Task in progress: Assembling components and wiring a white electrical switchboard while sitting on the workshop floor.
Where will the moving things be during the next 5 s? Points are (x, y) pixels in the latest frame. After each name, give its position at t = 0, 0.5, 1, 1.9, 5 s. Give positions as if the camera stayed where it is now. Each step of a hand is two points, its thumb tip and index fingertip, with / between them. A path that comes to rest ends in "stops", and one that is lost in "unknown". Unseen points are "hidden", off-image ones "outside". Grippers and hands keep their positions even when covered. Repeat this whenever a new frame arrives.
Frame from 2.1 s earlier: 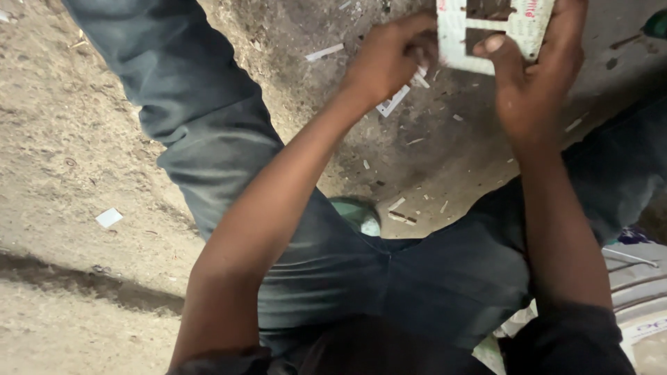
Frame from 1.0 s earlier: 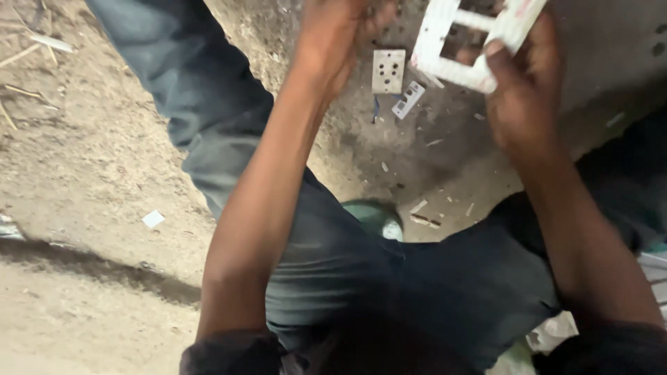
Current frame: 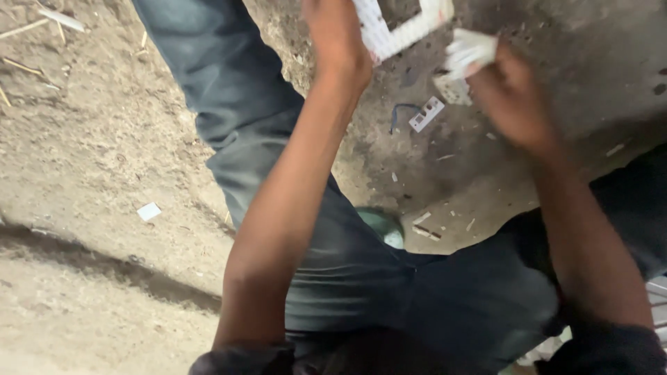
white switchboard faceplate: (401, 12) (439, 37) (462, 34) hidden hidden
cream five-pin socket: (452, 87) (438, 71) (454, 62) hidden hidden
small white switch: (469, 50) hidden hidden (472, 17) (542, 106)
left hand: outside (417, 3)/outside outside (490, 60)/(483, 6) unknown
right hand: (465, 73)/(462, 41) (479, 74)/(462, 68) (541, 49)/(469, 58) (482, 80)/(500, 36) (528, 117)/(537, 87)

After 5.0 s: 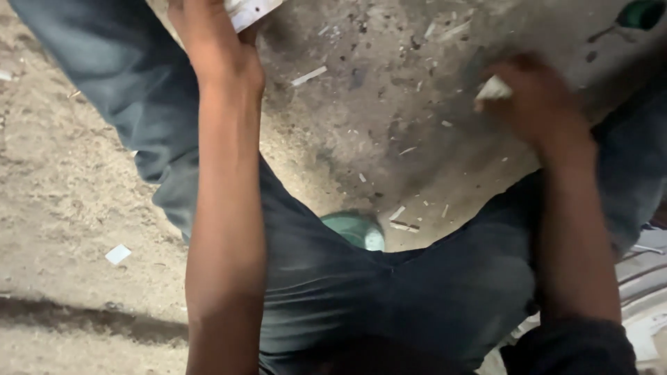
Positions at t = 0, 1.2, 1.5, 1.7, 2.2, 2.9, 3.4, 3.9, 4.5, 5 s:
white switchboard faceplate: hidden outside outside outside outside outside (436, 60) (466, 94) (466, 105) (459, 88)
cream five-pin socket: hidden outside outside outside outside outside (381, 39) (418, 66) (415, 73) (411, 60)
small white switch: (493, 90) (426, 139) stops
right hand: (482, 101)/(487, 72) (451, 83)/(490, 30) (465, 58)/(508, 7) (467, 56)/(490, 7) (458, 82)/(444, 60) (390, 120)/(380, 106) (498, 16)/(492, 8) (437, 66)/(430, 37) (443, 72)/(428, 33) (505, 26)/(423, 44)

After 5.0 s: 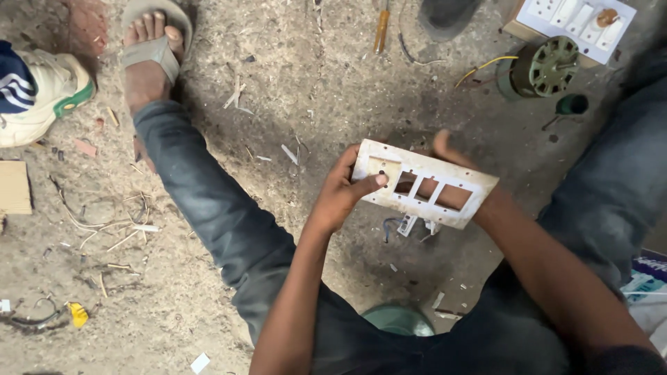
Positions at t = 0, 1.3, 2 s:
white switchboard faceplate: (422, 184) (427, 222) (395, 169)
cream five-pin socket: (381, 176) (393, 191) (379, 162)
left hand: (385, 181)/(379, 147) (393, 191)/(404, 158) (380, 164)/(372, 136)
right hand: (438, 143)/(395, 160) (413, 183)/(407, 178) (414, 163)/(415, 156)

